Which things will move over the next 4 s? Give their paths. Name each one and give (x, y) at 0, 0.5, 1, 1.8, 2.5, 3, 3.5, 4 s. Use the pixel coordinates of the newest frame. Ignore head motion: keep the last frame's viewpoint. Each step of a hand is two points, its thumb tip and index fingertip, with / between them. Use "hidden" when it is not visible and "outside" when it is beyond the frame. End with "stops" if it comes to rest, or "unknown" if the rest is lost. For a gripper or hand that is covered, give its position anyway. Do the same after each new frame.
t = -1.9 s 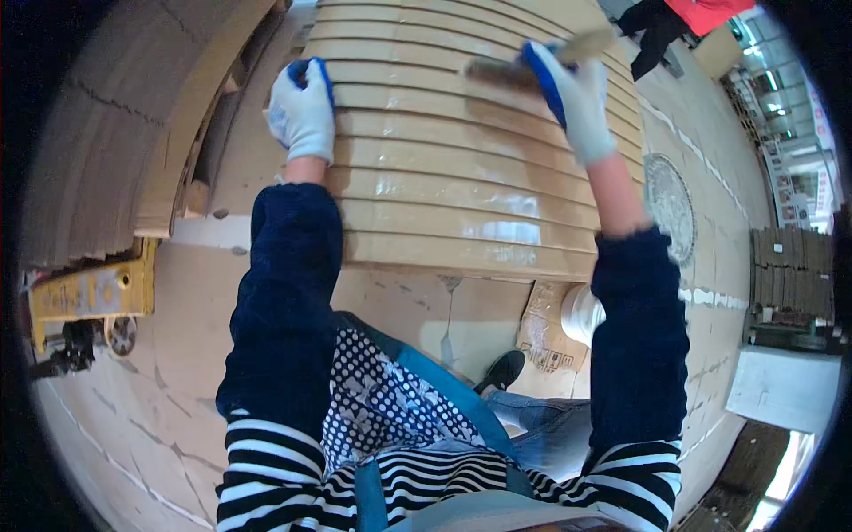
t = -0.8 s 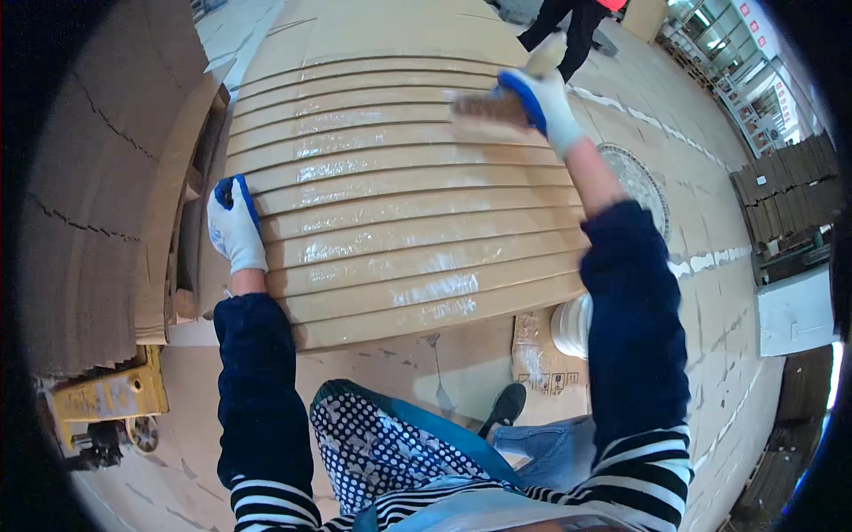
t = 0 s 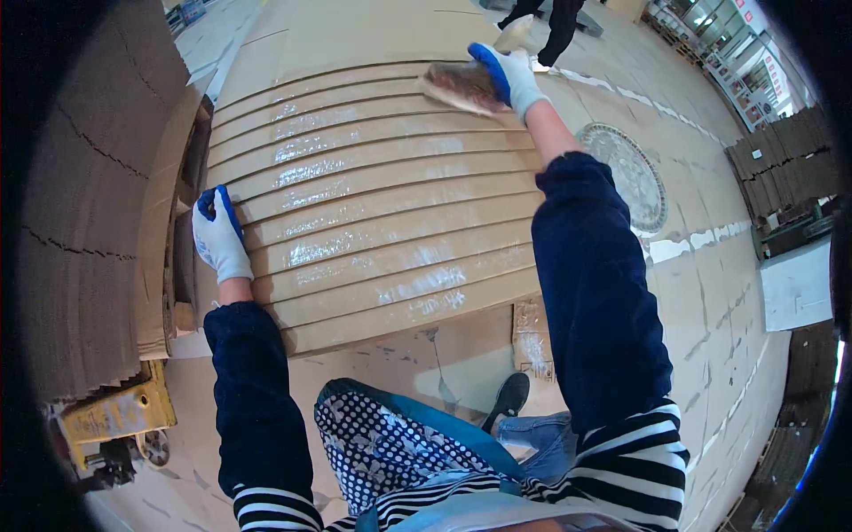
wide wooden glue brush: (477, 80) (454, 65) (432, 190) (290, 81) (436, 119) (532, 259) (492, 136) (503, 264)
left hand: (218, 189)/(216, 193) (211, 195)/(205, 202) (211, 199)/(200, 204) (222, 187)/(210, 192) (215, 189)/(205, 196) (216, 188)/(200, 195) (211, 195)/(191, 202) (217, 190)/(194, 199)
right hand: (476, 66)/(477, 69) (445, 38)/(457, 48) (401, 157)/(413, 154) (275, 72)/(299, 67) (432, 100)/(439, 111) (546, 247)/(538, 237) (518, 120)/(500, 108) (514, 228)/(506, 233)

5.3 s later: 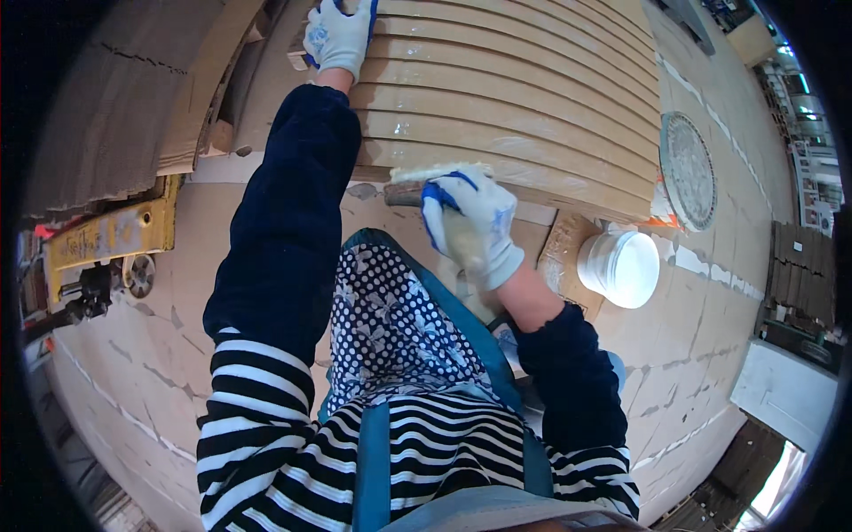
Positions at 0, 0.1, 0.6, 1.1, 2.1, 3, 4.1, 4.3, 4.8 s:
wide wooden glue brush: (433, 199) (433, 171) (431, 65) (595, 124) (565, 289) stops
fanned stack of cardboard sheets: (499, 64) (499, 64) (499, 64) (499, 64) (499, 64) (525, 47) (499, 53) (511, 60) (512, 54)
left hand: outside outside outside outside (281, 98)/(293, 104) (307, 110)/(283, 146) (262, 119)/(269, 148) (315, 125)/(287, 146) (286, 103)/(289, 107)
right hand: (435, 194)/(438, 187) (436, 159)/(440, 154) (441, 81)/(442, 73) (599, 139)/(598, 130) (580, 286)/(576, 285) (650, 199)/(659, 188) (644, 187)/(647, 195) (638, 190)/(643, 203) (656, 188)/(646, 187)

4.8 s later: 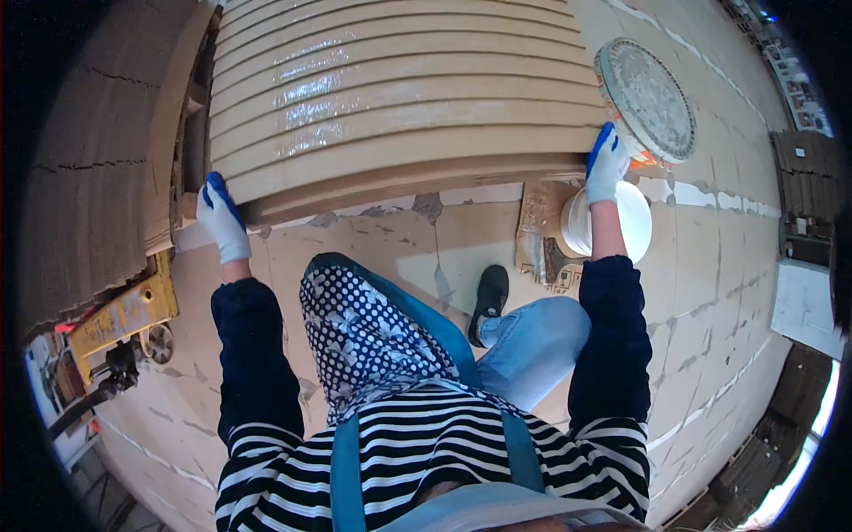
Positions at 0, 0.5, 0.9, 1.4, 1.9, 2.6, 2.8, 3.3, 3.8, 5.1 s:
left hand: (212, 177)/(220, 176) (213, 173)/(210, 174) (232, 201)/(218, 212) (213, 190)/(222, 190) (212, 172)/(207, 184) (223, 118)/(236, 124) (230, 126)/(234, 130) (229, 128)/(225, 137) (233, 192)/(218, 214) (244, 197)/(231, 214)
right hand: (609, 129)/(600, 131) (597, 116)/(598, 129) (586, 133)/(603, 150) (600, 131)/(594, 136) (604, 120)/(612, 116) (577, 84)/(582, 88) (582, 85)/(585, 88) (581, 86)/(582, 90) (591, 144)/(603, 152) (579, 147)/(596, 161)

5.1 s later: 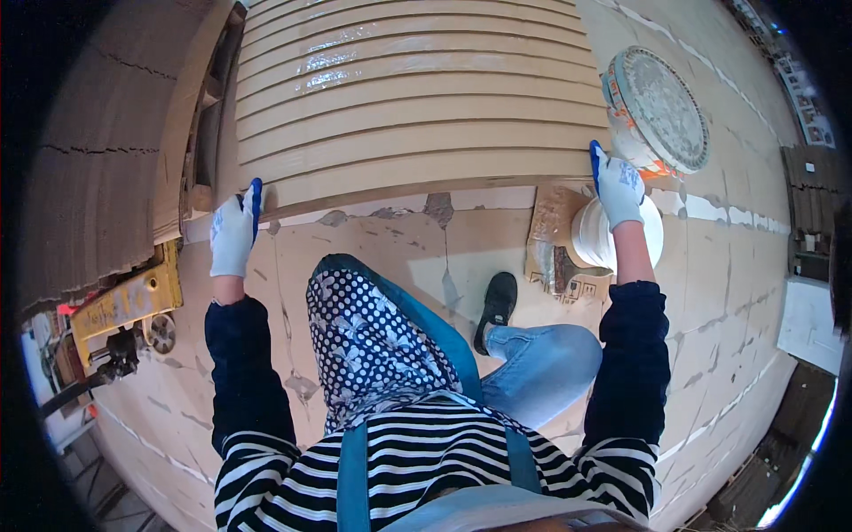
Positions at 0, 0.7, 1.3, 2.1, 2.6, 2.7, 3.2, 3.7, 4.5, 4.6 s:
fanned stack of cardboard sheets: (415, 51) (419, 43) (425, 48) (403, 42) (406, 42) (410, 38) (418, 33) (412, 24) (416, 42) (414, 45)
left hand: (255, 188)/(241, 205) (235, 167)/(235, 174) (243, 121)/(252, 124) (242, 126)/(239, 127) (241, 123)/(246, 123) (240, 103)/(246, 103) (247, 113)/(248, 118) (252, 196)/(254, 211) (238, 176)/(240, 176) (240, 174)/(240, 177)
right hand: (593, 153)/(610, 168) (609, 128)/(606, 139) (622, 98)/(625, 96) (588, 95)/(597, 95) (604, 87)/(604, 96) (593, 74)/(602, 79) (582, 76)/(593, 79) (597, 155)/(597, 140) (608, 139)/(606, 142) (606, 136)/(605, 142)

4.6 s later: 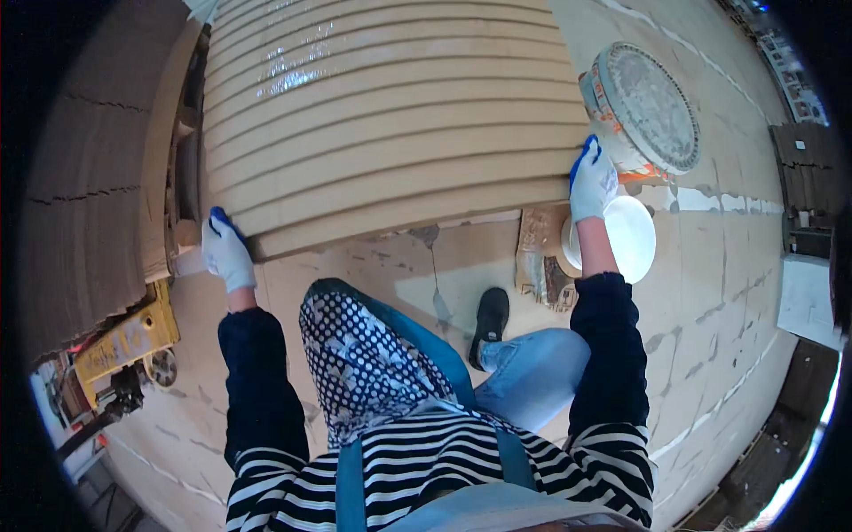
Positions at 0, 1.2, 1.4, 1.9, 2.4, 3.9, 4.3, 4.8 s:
fanned stack of cardboard sheets: (383, 60) (362, 70) (384, 75) (387, 69) (388, 61) (385, 73) stops
left hand: (216, 216)/(218, 216) (179, 241)/(201, 235) (206, 230)/(214, 224) (209, 208)/(212, 213) (212, 206)/(214, 204) (214, 231)/(220, 244) (208, 227)/(210, 218) (214, 210)/(216, 215)
right hand: (594, 144)/(593, 148) (620, 163)/(616, 143) (606, 157)/(607, 145) (595, 136)/(591, 145) (599, 136)/(597, 137) (603, 158)/(609, 151) (604, 153)/(599, 152) (590, 140)/(589, 152)

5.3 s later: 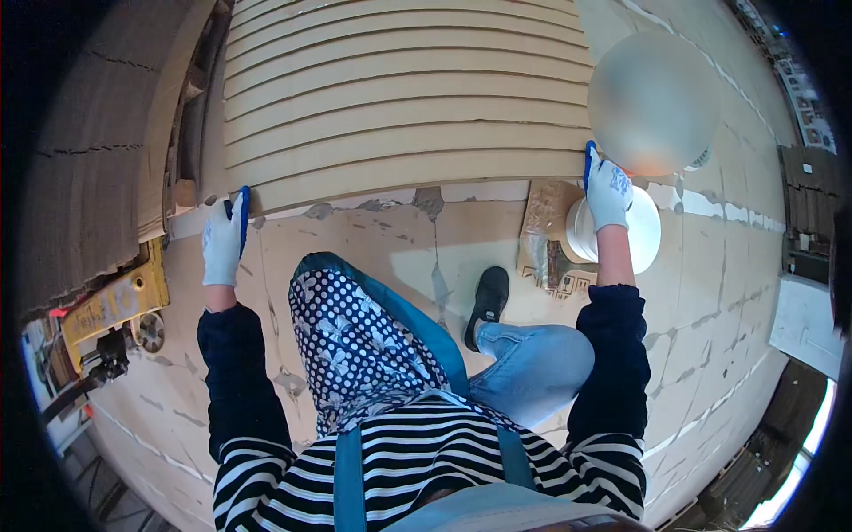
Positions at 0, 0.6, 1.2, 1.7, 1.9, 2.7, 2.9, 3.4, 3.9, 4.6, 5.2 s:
fanned stack of cardboard sheets: (406, 47) (399, 58) (406, 57) (404, 54) (405, 50) (391, 59) (385, 55) (402, 52) (393, 51) (402, 45) (414, 59)
left hand: (235, 192)/(240, 209) (231, 181)/(219, 207) (219, 193)/(213, 202) (211, 191)/(213, 186) (218, 177)/(217, 181) (215, 178)/(216, 181) (212, 161)/(210, 169) (235, 122)/(232, 149) (222, 114)/(231, 122) (221, 121)/(221, 127) (233, 80)/(218, 101)
right hand: (588, 158)/(601, 170) (581, 149)/(601, 171) (610, 141)/(616, 173) (610, 143)/(603, 143) (601, 131)/(599, 138) (608, 131)/(608, 134) (620, 120)/(611, 125) (582, 87)/(585, 106) (597, 74)/(598, 77) (582, 78)/(585, 84) (528, 278)/(542, 261)

